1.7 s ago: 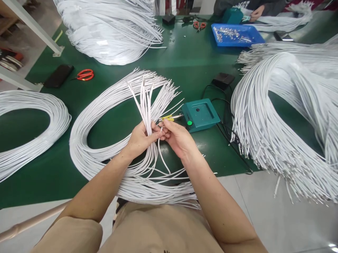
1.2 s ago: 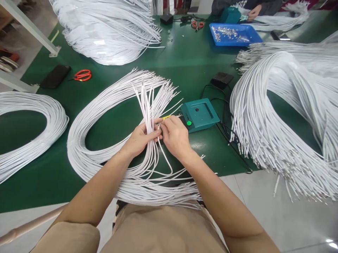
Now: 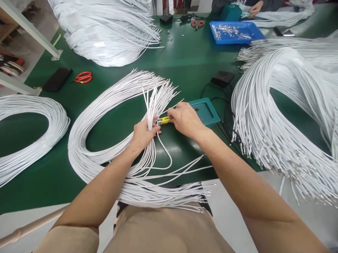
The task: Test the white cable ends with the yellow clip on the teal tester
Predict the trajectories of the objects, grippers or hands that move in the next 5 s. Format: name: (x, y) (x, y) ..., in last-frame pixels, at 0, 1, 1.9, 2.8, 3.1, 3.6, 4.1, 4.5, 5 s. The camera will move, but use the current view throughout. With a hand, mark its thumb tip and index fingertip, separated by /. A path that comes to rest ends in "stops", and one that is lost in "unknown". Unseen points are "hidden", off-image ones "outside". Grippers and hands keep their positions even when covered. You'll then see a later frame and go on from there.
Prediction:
bunch of white cables: (150, 125) (146, 126) (141, 125) (142, 127) (143, 127) (143, 125) (148, 125) (148, 124) (150, 124)
white cable: (167, 153) (156, 153) hidden hidden hidden hidden hidden hidden hidden
left hand: (160, 126)/(158, 119) (156, 125)/(156, 125) (155, 130)/(147, 127) (157, 129)/(149, 127) (156, 130)/(149, 128) (155, 128)/(155, 115) (159, 128)/(156, 119) stops
right hand: (174, 116)/(171, 119) (158, 166)/(159, 167) (156, 121)/(158, 124) (147, 112)/(152, 123) (150, 114)/(153, 126) (154, 120)/(155, 124) (167, 115)/(166, 114) (173, 117)/(170, 120) (172, 113)/(172, 109)

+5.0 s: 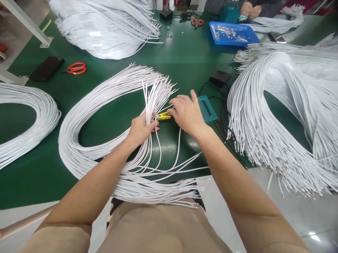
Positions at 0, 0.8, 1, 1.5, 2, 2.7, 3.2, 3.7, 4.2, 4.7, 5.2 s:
white cable: (161, 151) (162, 138) (155, 142) hidden hidden hidden hidden hidden hidden hidden hidden
left hand: (159, 123)/(156, 115) (156, 123)/(156, 119) (155, 123)/(155, 118) (155, 126)/(152, 119) (156, 126)/(153, 121) unknown
right hand: (171, 109)/(170, 105) (151, 154)/(150, 156) (158, 159)/(156, 160) (156, 139)/(158, 143) (156, 124)/(158, 128) (152, 122)/(157, 126) (155, 111)/(158, 123) (157, 115)/(158, 122) (159, 123)/(154, 127) (156, 122)/(152, 124) (170, 116)/(168, 114)

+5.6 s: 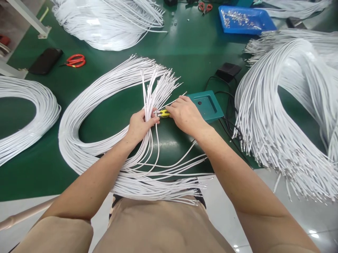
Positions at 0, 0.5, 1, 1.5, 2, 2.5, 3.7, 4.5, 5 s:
bunch of white cables: (148, 116) (149, 118) (142, 117) (139, 118) (140, 118) (140, 118) (141, 118) stops
left hand: (159, 118)/(157, 115) (158, 119)/(156, 120) (155, 118)/(152, 108) (154, 118)/(147, 113) (153, 120)/(151, 107) (153, 119)/(150, 103) (154, 120)/(153, 105) (153, 120)/(152, 106) (155, 120)/(156, 112)
right hand: (170, 112)/(170, 113) (176, 106)/(173, 97) (171, 108)/(165, 105) (152, 113)/(151, 113) (154, 115)/(153, 116) (152, 110)/(150, 115) (153, 113)/(155, 115) (157, 110)/(153, 117) (157, 115)/(156, 118)

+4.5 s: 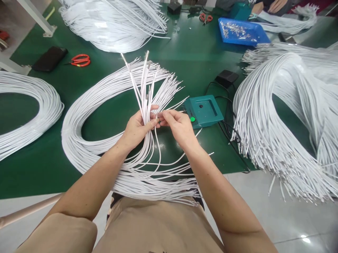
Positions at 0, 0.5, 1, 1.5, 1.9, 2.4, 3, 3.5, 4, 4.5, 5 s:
bunch of white cables: (147, 119) (148, 117) (151, 116) (151, 117) (151, 117) (147, 119) (154, 120) (147, 119) (147, 120) stops
white cable: (160, 152) (161, 151) (161, 149) (160, 149) (161, 150) (160, 166) hidden hidden hidden hidden hidden
white cable: hidden hidden hidden hidden hidden hidden hidden (156, 153) (159, 149) stops
left hand: (159, 120)/(157, 107) (160, 121)/(161, 113) (163, 117)/(160, 111) (162, 117)/(160, 112) (162, 119)/(160, 113) (158, 120)/(155, 112) (161, 123)/(165, 119) (159, 120)/(156, 117) (162, 123)/(154, 120) (164, 125)/(158, 121) (162, 123)/(159, 109)
right hand: (163, 111)/(158, 117) (162, 116)/(160, 119) (176, 114)/(174, 115) (178, 110)/(173, 114) (186, 105)/(185, 97) (150, 134)/(151, 135) (158, 130)/(160, 133) (157, 138)/(158, 144) (161, 113)/(160, 119) (156, 107)/(160, 118) (162, 115)/(161, 117)

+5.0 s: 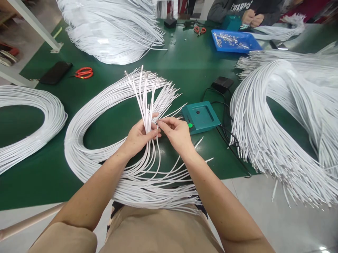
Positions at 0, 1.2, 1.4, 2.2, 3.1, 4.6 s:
bunch of white cables: (148, 128) (153, 126) (152, 126) (157, 137) (185, 148) (148, 129)
white cable: (160, 155) (159, 154) (159, 154) (164, 143) (185, 162) hidden
left hand: (159, 130)/(157, 116) (161, 128)/(160, 122) (162, 129)/(160, 121) (168, 141)/(166, 135) (192, 155)/(188, 151) (165, 132)/(166, 117)
right hand: (159, 122)/(159, 125) (174, 118)/(170, 120) (178, 114)/(176, 108) (153, 169)/(153, 171) (171, 182)/(168, 184) (170, 122)/(169, 129)

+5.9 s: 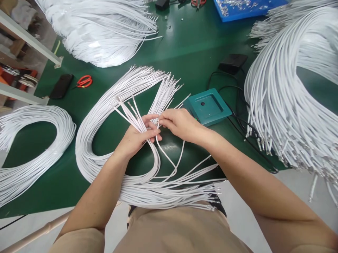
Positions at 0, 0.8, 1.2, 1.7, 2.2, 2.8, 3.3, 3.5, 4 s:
bunch of white cables: (143, 129) (147, 127) (149, 127) (149, 127) (142, 131) (149, 133) (150, 132) (148, 132) (145, 131)
white cable: (167, 156) (171, 154) (171, 155) (171, 156) (157, 140) (170, 151) (185, 146) (189, 148) hidden
left hand: (159, 131)/(159, 117) (161, 128)/(158, 117) (163, 128)/(157, 120) (162, 130)/(160, 125) (157, 130)/(154, 116) (161, 131)/(161, 128) (162, 133)/(161, 128) (162, 133)/(160, 124) (159, 131)/(156, 126)
right hand: (161, 121)/(162, 127) (175, 116)/(173, 116) (177, 113)/(173, 117) (183, 108)/(182, 96) (153, 163)/(154, 164) (164, 181)/(162, 182) (169, 178)/(167, 180) (175, 179)/(174, 183) (179, 216)/(172, 213)

